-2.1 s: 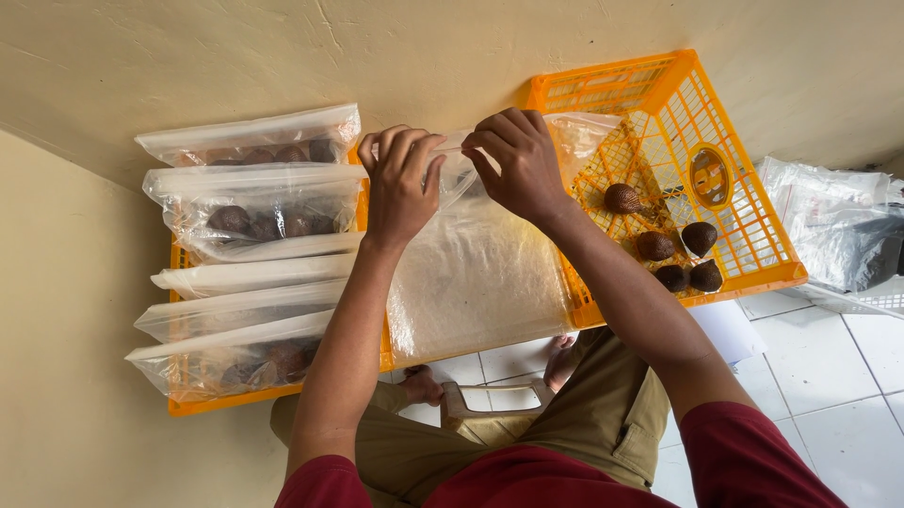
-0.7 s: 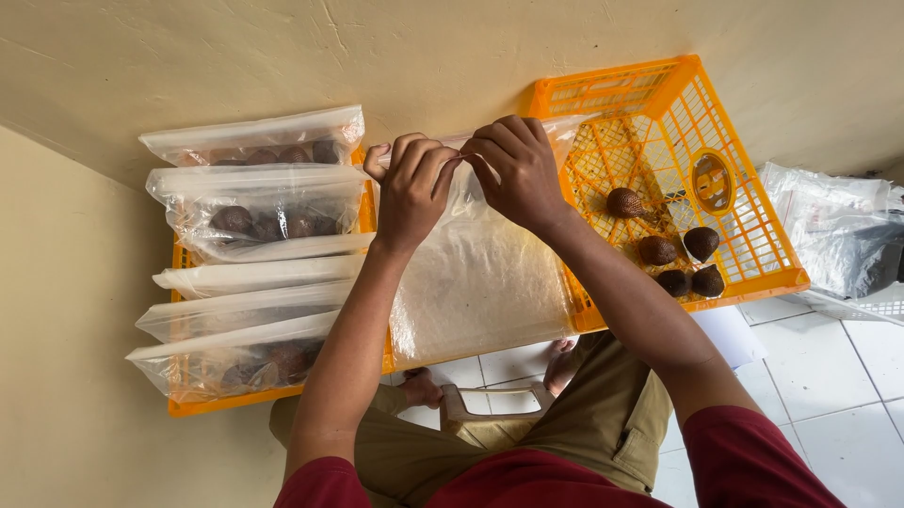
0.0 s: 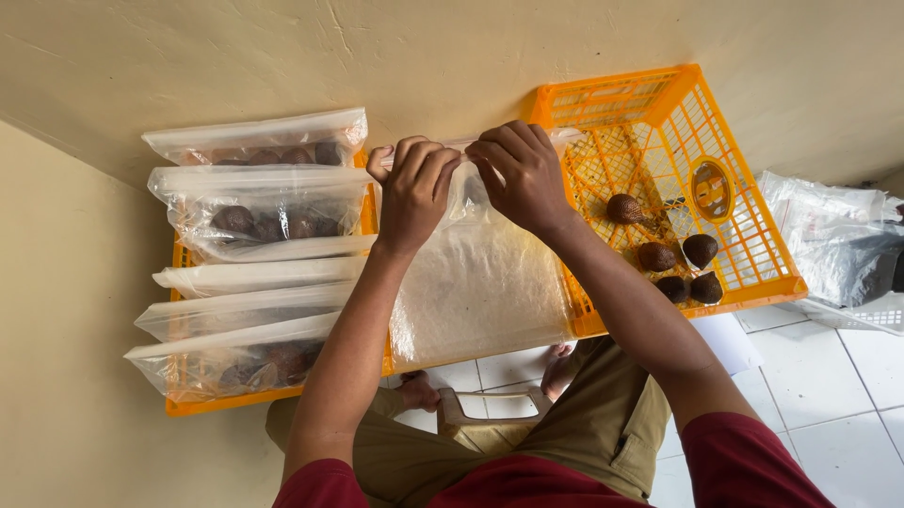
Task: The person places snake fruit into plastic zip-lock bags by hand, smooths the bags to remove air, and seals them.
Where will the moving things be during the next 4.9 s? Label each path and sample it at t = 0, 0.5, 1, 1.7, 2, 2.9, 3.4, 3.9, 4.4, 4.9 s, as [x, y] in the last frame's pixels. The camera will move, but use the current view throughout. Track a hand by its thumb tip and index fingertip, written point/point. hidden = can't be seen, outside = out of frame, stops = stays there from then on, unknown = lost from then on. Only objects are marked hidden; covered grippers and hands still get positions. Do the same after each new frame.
clear zip-lock bag of snake fruit: [475, 176] [472, 178] [469, 177] [467, 181] [466, 180] [464, 181] stops

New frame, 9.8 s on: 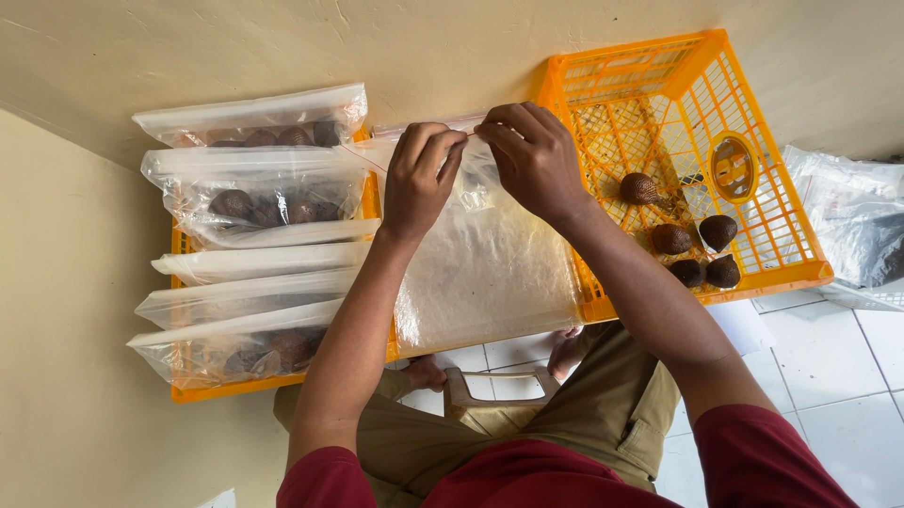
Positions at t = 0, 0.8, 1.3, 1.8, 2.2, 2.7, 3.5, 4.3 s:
clear zip-lock bag of snake fruit: [465, 167] [466, 169] [469, 170] [473, 169] [474, 167] [477, 164] stops

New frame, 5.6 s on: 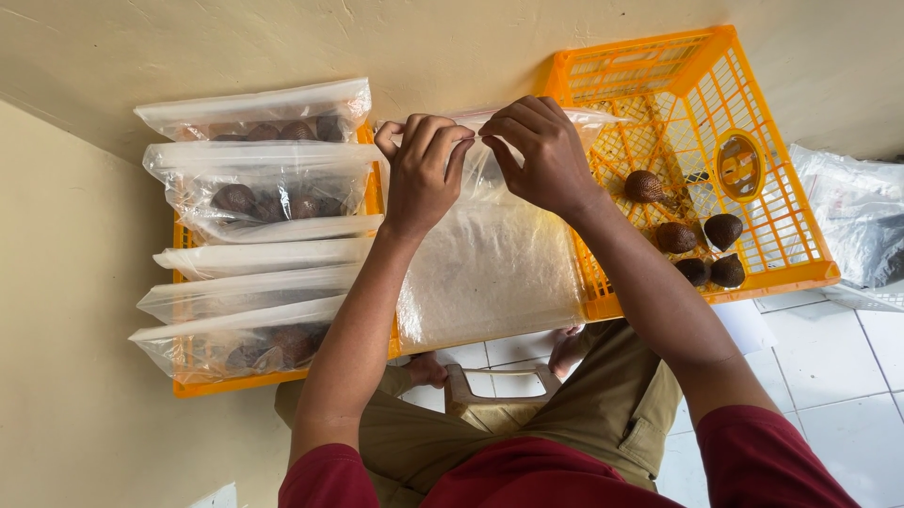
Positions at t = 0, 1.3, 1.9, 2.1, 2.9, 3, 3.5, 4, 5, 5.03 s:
clear zip-lock bag of snake fruit: [490, 157] [494, 155] [496, 154] [494, 154] [506, 154] [507, 154] stops

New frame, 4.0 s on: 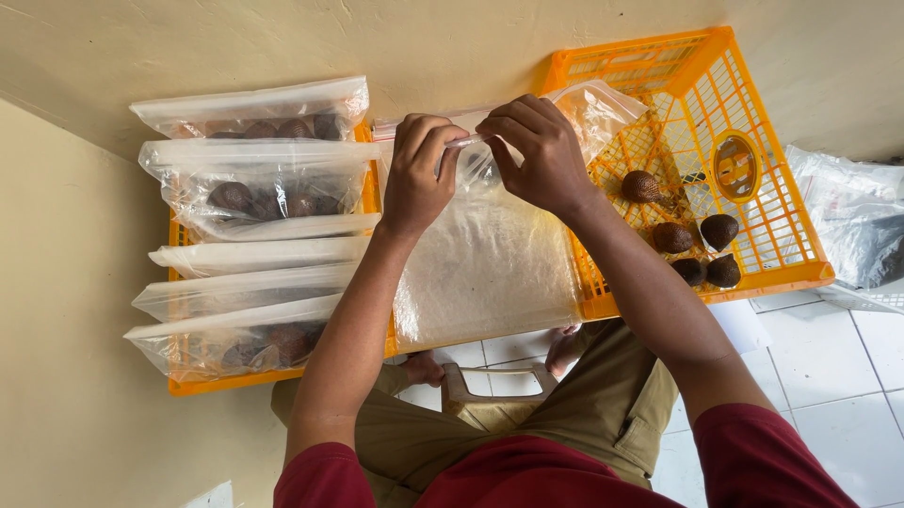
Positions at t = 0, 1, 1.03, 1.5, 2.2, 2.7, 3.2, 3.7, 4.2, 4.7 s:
clear zip-lock bag of snake fruit: [513, 148] [515, 148] [514, 148] [512, 148] [462, 133] [458, 131] [438, 151] [450, 141] [459, 122] [461, 114]
left hand: [464, 137]/[465, 140] [471, 136]/[469, 141] [471, 136]/[469, 140] [461, 133]/[461, 137] [322, 93]/[325, 94] [283, 117]/[279, 84] [486, 138]/[489, 156] [399, 95]/[400, 103] [309, 84]/[325, 86] [302, 87]/[273, 76]
right hand: [485, 131]/[482, 135] [478, 134]/[477, 140] [479, 134]/[478, 139] [479, 133]/[485, 136] [588, 64]/[604, 65] [568, 73]/[593, 81] [504, 168]/[505, 155] [557, 95]/[575, 92] [598, 47]/[612, 58] [624, 33]/[635, 45]

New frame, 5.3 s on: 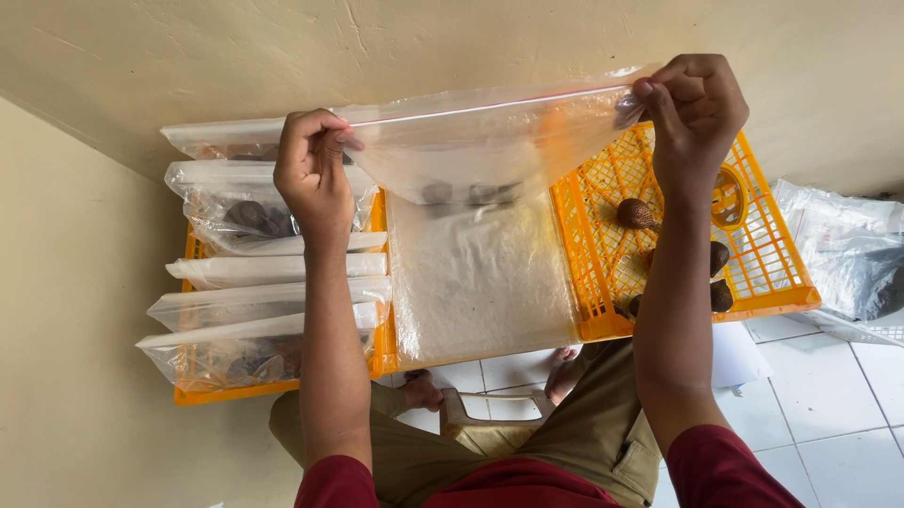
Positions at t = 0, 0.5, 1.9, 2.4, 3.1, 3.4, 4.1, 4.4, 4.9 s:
clear zip-lock bag of snake fruit: [477, 145] [481, 150] [476, 159] [481, 182] stops
left hand: [333, 124]/[342, 131] [343, 131]/[339, 109] [349, 135]/[351, 121] [344, 134]/[357, 127] [335, 161]/[371, 148] [354, 149]/[378, 150] [369, 164]/[376, 145] stops
right hand: [639, 76]/[660, 84] [667, 75]/[654, 80] [615, 108]/[627, 90] [635, 99]/[634, 92] [627, 116]/[623, 109] [628, 108]/[621, 103] [602, 129]/[602, 113] [599, 123]/[601, 123] [597, 119]/[603, 99]

